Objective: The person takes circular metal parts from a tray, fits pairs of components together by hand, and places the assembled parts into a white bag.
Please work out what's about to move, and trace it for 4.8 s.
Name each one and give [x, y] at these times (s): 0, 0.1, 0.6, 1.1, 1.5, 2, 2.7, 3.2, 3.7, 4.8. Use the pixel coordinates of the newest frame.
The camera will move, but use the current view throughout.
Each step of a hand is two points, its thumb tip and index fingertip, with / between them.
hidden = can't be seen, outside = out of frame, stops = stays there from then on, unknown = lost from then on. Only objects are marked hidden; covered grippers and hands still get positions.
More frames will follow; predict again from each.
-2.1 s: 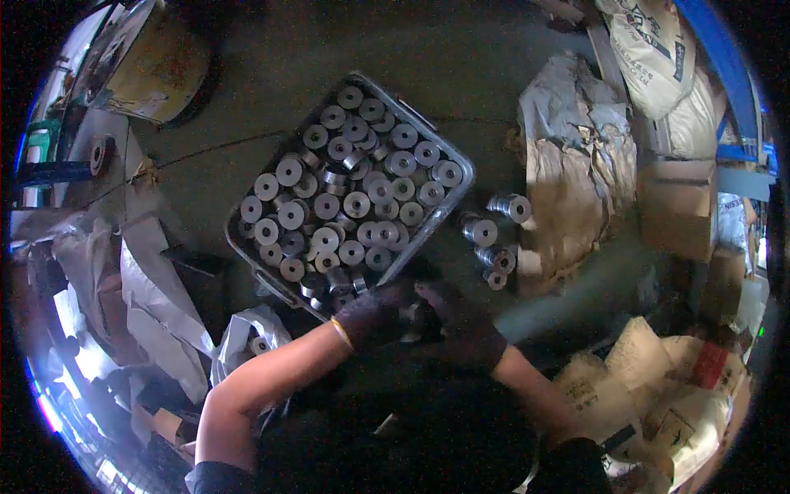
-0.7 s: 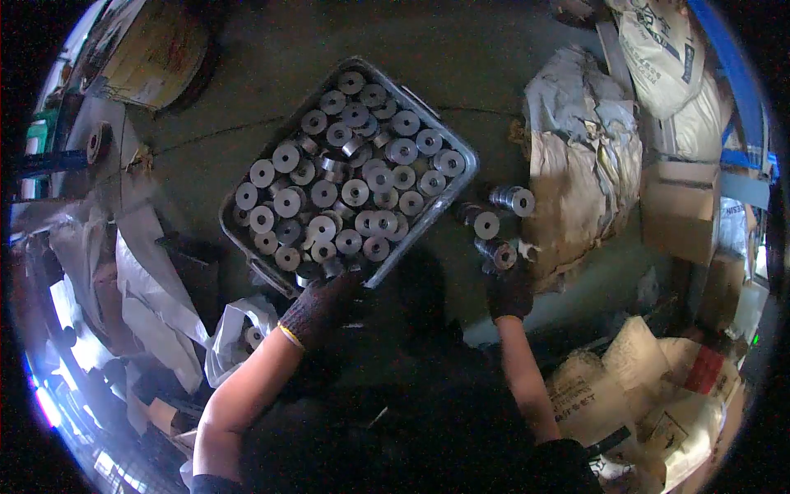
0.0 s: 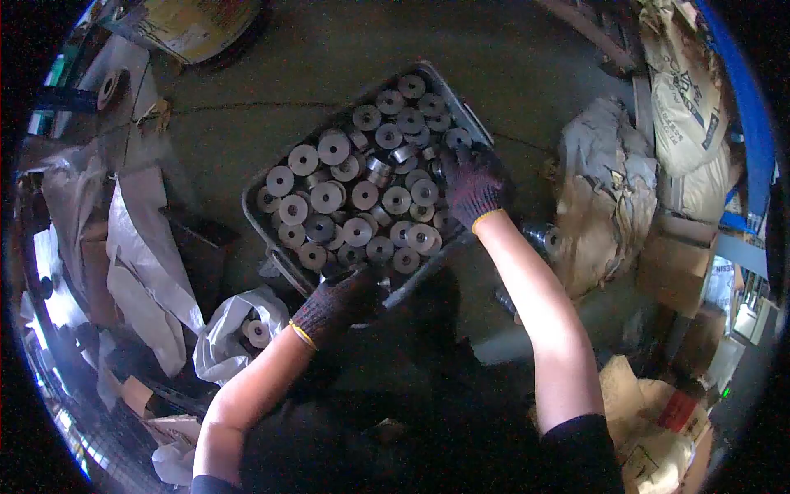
round metal part with center hole: hidden hidden hidden hidden hidden hidden hidden [504, 267] outside outside
round metal part with center hole: hidden hidden hidden hidden hidden hidden hidden [513, 310] outside hidden
left hand: [371, 273]/[379, 278] [370, 272]/[377, 276] [362, 280]/[376, 273] [363, 273]/[375, 270] [364, 269]/[376, 270] [368, 289]/[376, 275] [358, 265]/[375, 264] [364, 325]/[384, 306] outside outside
right hand: [455, 174]/[453, 148] [454, 167]/[449, 142] [452, 182]/[438, 158] [433, 173]/[434, 165] [438, 170]/[442, 170] [436, 171]/[438, 168] [442, 168]/[438, 157] [560, 274]/[491, 248] outside outside

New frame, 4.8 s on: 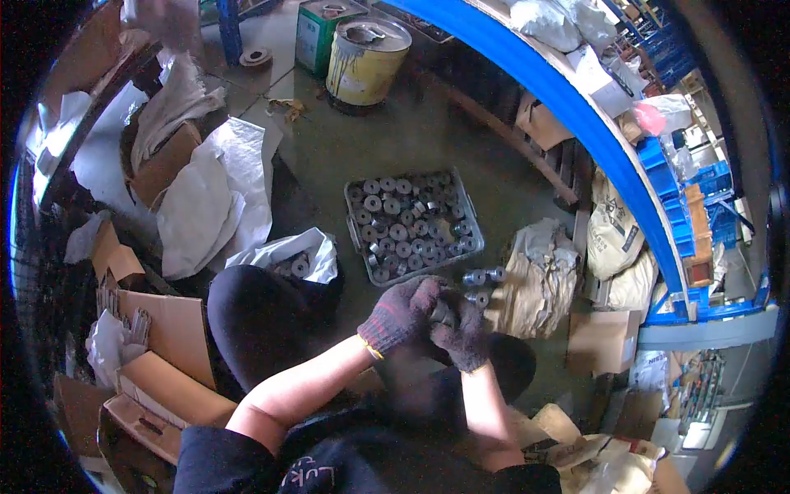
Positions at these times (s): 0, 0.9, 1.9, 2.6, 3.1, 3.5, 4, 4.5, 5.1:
round metal part with center hole: [439, 311] [416, 320] [430, 311] [432, 323] [433, 328] [431, 320] [428, 317] [418, 320] [399, 310]
left hand: [437, 294]/[442, 283] [421, 287]/[422, 289] [438, 319]/[435, 291] [428, 306]/[425, 294] [426, 306]/[426, 310] [413, 331]/[414, 291] [417, 319]/[431, 297] [417, 297]/[420, 303] [391, 283]/[424, 293]
right hand: [433, 326]/[439, 291] [420, 333]/[422, 305] [431, 345]/[438, 301] [424, 344]/[438, 303] [424, 344]/[438, 311] [429, 340]/[445, 308] [431, 338]/[450, 306] [419, 344]/[436, 310] [455, 322]/[455, 296]

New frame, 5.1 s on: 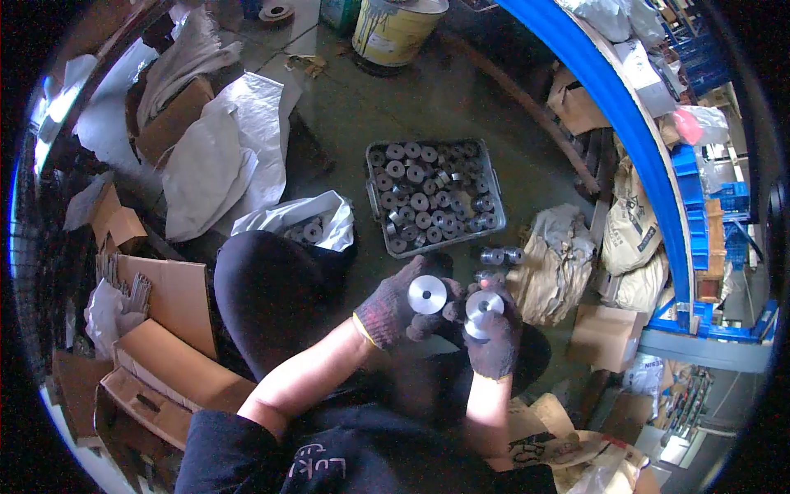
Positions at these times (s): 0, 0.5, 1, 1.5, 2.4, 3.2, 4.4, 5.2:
round metal part with center hole: [427, 295] [429, 293] [425, 284] [424, 289] [429, 303] [430, 312] [424, 313] hidden
round metal part with center hole: [484, 312] [486, 308] [486, 305] [485, 311] [475, 317] [486, 312] [440, 315] [450, 264]
left hand: [424, 266]/[454, 277] [422, 266]/[447, 277] [442, 298]/[443, 274] [422, 263]/[441, 273] [442, 309]/[448, 287] [427, 273]/[452, 286] [428, 275]/[454, 287] [420, 304]/[421, 293]
right hand: [488, 314]/[488, 284] [494, 305]/[491, 278] [495, 302]/[497, 278] [497, 306]/[493, 282] [499, 324]/[478, 284] [503, 273]/[485, 273] [444, 305]/[445, 288] [472, 257]/[436, 258]

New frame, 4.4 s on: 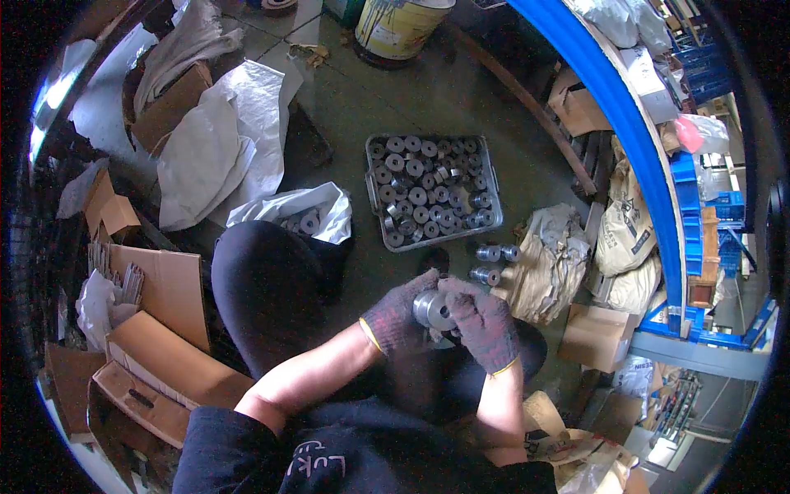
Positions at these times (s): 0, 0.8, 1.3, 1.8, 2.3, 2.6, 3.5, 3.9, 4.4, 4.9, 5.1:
round metal part with center hole: [426, 309] hidden hidden hidden hidden [520, 255] [499, 288] [492, 298] [492, 298] hidden hidden
round metal part with center hole: [443, 311] [452, 260] [316, 208] hidden hidden hidden hidden hidden hidden hidden hidden
left hand: [431, 270]/[457, 283] [419, 299]/[419, 288] [348, 312]/[348, 305] [372, 266]/[371, 261] [447, 295]/[453, 272] [458, 268]/[457, 263] [424, 288]/[424, 279] [426, 288]/[431, 273] [417, 291]/[422, 280] [423, 291]/[425, 284] [423, 289]/[428, 281]
right hand: [448, 301]/[448, 284] [475, 254]/[438, 254] [316, 218]/[316, 203] [354, 201]/[352, 189] [446, 288]/[445, 253] [509, 266]/[519, 253] [483, 287]/[494, 289] [518, 265]/[528, 261] [471, 195]/[475, 184] [477, 199]/[479, 192] [479, 197]/[481, 189]

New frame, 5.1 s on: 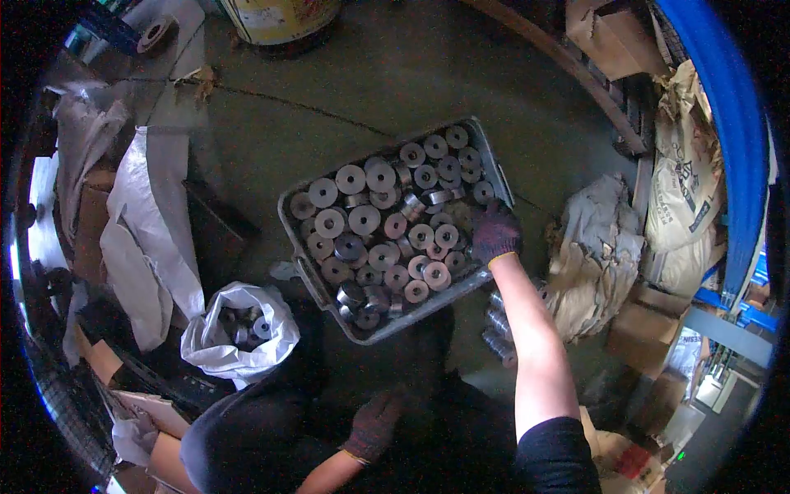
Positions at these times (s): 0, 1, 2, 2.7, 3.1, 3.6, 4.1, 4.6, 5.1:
round metal part with center hole: hidden hidden hidden [515, 394] outside outside outside outside outside
left hand: [397, 412]/[404, 400] [398, 411]/[401, 399] [403, 409]/[403, 395] [411, 436]/[412, 418] outside/[408, 490] outside outside outside [288, 493]/outside
right hand: [484, 222]/[486, 207] [478, 229]/[489, 206] [475, 231]/[486, 210] [547, 359]/[499, 382] outside outside outside outside outside

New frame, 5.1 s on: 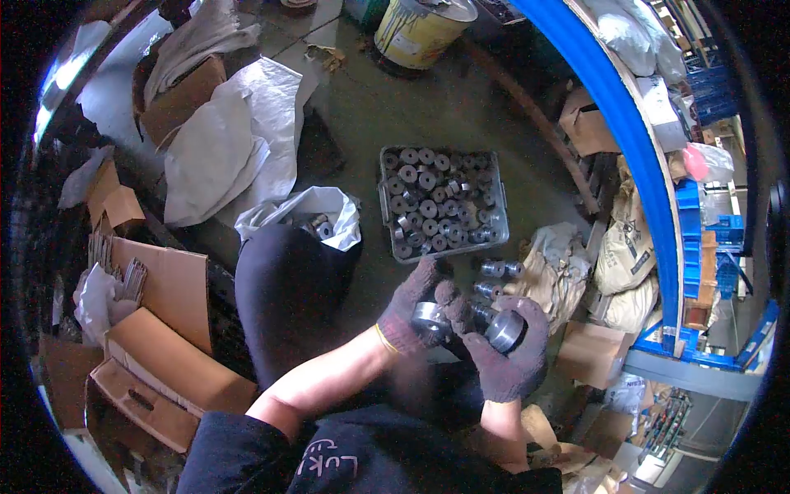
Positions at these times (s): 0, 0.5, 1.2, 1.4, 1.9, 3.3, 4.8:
round metal part with center hole: [431, 320] [439, 319] [480, 305] [485, 308] [482, 310] hidden hidden
round metal part with center hole: [504, 330] [484, 323] [496, 315] [500, 319] [493, 328] hidden hidden
left hand: [420, 252]/[437, 280] [463, 304]/[468, 290] [473, 328]/[480, 288] [479, 333]/[482, 281] [486, 342]/[498, 299] [435, 240]/[439, 244] [453, 268]/[446, 270]
right hand: [467, 340]/[519, 304] [448, 333]/[493, 295] [469, 325]/[501, 286] [463, 328]/[500, 292] [469, 324]/[494, 307] [541, 330]/[542, 325] [488, 216]/[490, 215]

